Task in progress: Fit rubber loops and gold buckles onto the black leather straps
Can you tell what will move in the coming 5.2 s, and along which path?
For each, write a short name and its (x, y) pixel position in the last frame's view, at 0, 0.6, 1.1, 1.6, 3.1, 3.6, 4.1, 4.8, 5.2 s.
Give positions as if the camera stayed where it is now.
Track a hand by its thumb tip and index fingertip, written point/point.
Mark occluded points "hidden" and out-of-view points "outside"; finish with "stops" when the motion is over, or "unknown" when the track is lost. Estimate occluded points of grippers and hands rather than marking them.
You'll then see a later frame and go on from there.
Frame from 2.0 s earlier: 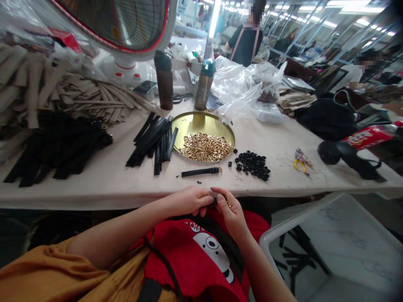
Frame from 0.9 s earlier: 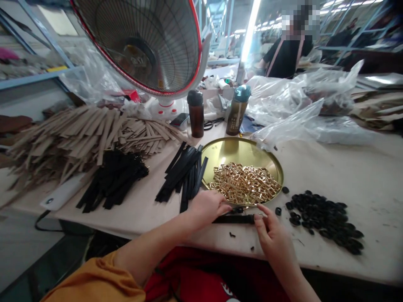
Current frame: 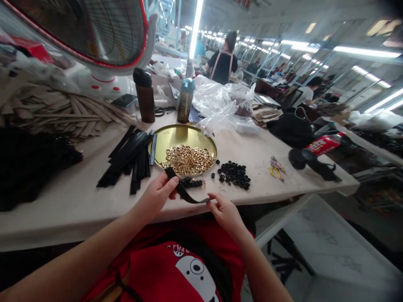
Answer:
black leather strap: (184, 192) (184, 195) (183, 205) (178, 222) (175, 179) (178, 185) (181, 200) (184, 208) (188, 200)
gold buckle: hidden hidden hidden hidden (197, 168) (195, 176) (205, 190) (200, 194) (188, 198)
left hand: (179, 178)/(179, 180) (198, 183)/(199, 186) (200, 188)/(203, 187) (198, 199)/(202, 200) (181, 177)/(180, 182) (183, 185)/(184, 191) (186, 202)/(184, 209) (189, 207)/(187, 215) (193, 202)/(193, 206)
right hand: (211, 200)/(209, 197) (245, 174)/(244, 173) (227, 174)/(228, 174) (223, 175)/(223, 177) (198, 167)/(200, 167) (196, 177)/(197, 169) (206, 195)/(206, 187) (202, 194)/(201, 187) (192, 197)/(190, 192)

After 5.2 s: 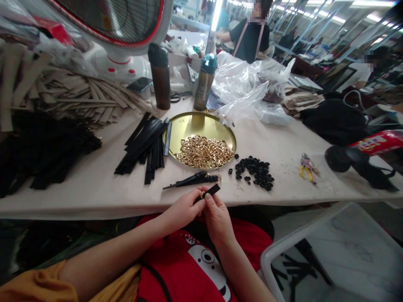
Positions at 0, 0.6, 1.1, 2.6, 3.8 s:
black leather strap: (202, 197) (204, 205) (205, 213) (210, 200) (204, 194)
gold buckle: (203, 195) (208, 207) (206, 209) hidden hidden
left hand: (209, 201)/(207, 204) (210, 203)/(206, 213) (208, 215)/(202, 225) (220, 201)/(215, 206) (213, 194)/(208, 201)
right hand: (208, 195)/(205, 188) (214, 198)/(213, 207) (210, 214)/(212, 216) (243, 180)/(243, 178) (247, 163)/(247, 164)

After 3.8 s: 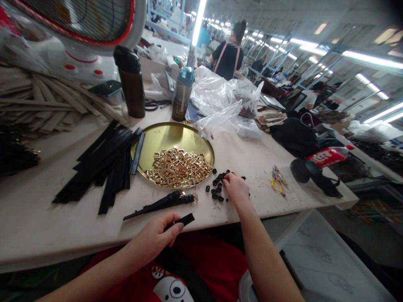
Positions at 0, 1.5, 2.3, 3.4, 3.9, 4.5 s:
black leather strap: (176, 224) (179, 233) (183, 235) (173, 253) (178, 237) (159, 213)
gold buckle: hidden hidden (184, 235) (193, 262) (190, 230) (188, 204)
black rubber loop: (224, 179) (199, 224) (193, 236) hidden hidden hidden
left hand: (185, 224)/(180, 232) (187, 234)/(188, 240) (187, 237)/(187, 225) (178, 264)/(180, 261) (183, 240)/(186, 236) (112, 169)/(112, 165)
right hand: (225, 179)/(226, 179) (202, 227)/(201, 227) (205, 231)/(195, 233) (182, 252)/(184, 245) (187, 233)/(179, 218) (185, 210)/(190, 197)

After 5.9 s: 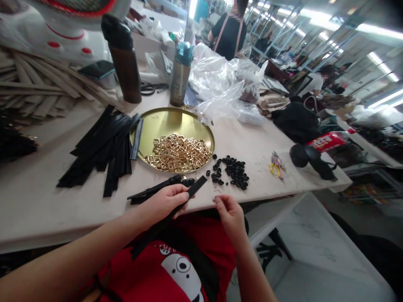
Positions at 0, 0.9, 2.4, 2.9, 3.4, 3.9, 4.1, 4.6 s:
black leather strap: (171, 213) (170, 216) (162, 184) (163, 181) (167, 201) (175, 219) (174, 219) (174, 216)
gold buckle: hidden hidden (194, 167) (188, 165) (187, 188) (180, 217) (175, 216) (176, 214)
left hand: (191, 196)/(190, 201) (189, 201)/(193, 202) (169, 185)/(170, 192) (168, 179)/(169, 187) (169, 203)/(170, 211) (179, 224)/(180, 224) (179, 224)/(177, 228) (178, 219)/(176, 226)
right hand: (218, 200)/(216, 200) (223, 177)/(220, 172) (194, 168)/(196, 171) (188, 166)/(189, 165) (191, 187)/(191, 183) (187, 217)/(187, 211) (184, 222)/(183, 219) (182, 215)/(182, 210)

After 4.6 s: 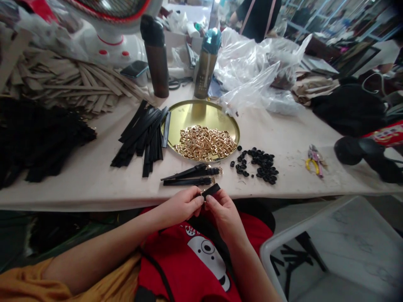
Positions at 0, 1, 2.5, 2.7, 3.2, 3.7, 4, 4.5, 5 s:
black leather strap: (201, 196) (204, 204) (218, 198) (215, 187) (216, 175) (214, 180) (216, 194) stops
gold buckle: (203, 195) (205, 203) hidden hidden hidden hidden hidden hidden hidden
black rubber loop: hidden hidden hidden hidden (245, 161) (231, 176) (231, 189) (230, 191) (222, 193)
left hand: (205, 199)/(203, 205) (204, 208)/(200, 214) (222, 200)/(222, 198) (222, 187)/(219, 193) (222, 177)/(218, 184) (219, 182)/(219, 183) (220, 194)/(218, 201) (221, 196)/(217, 204) (219, 196)/(219, 201)
right hand: (208, 196)/(208, 192) (209, 203)/(209, 201) (236, 199)/(230, 195) (256, 171)/(253, 170) (246, 160)/(243, 161) (236, 177)/(231, 179) (236, 190)/(232, 191) (236, 192)/(233, 194) (227, 193)/(226, 190)

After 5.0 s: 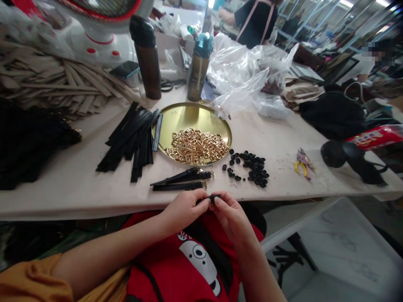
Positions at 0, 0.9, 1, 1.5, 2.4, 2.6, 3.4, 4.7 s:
black leather strap: (205, 200) (196, 223) (195, 223) (196, 216) (196, 225) (197, 230) (192, 236) (200, 213)
gold buckle: hidden (204, 220) (205, 218) (211, 210) (214, 223) (214, 226) (212, 237) (219, 220)
left hand: (209, 202)/(209, 207) (199, 223)/(191, 219) (198, 227)/(193, 223) (197, 219)/(195, 220) (196, 228)/(199, 228) (197, 234)/(202, 234) (194, 250)/(187, 256) (203, 217)/(197, 226)
right hand: (217, 199)/(216, 196) (205, 223)/(200, 223) (207, 223)/(203, 224) (203, 213)/(206, 212) (201, 221)/(201, 223) (201, 229)/(200, 231) (201, 230)/(201, 232) (206, 213)/(201, 207)

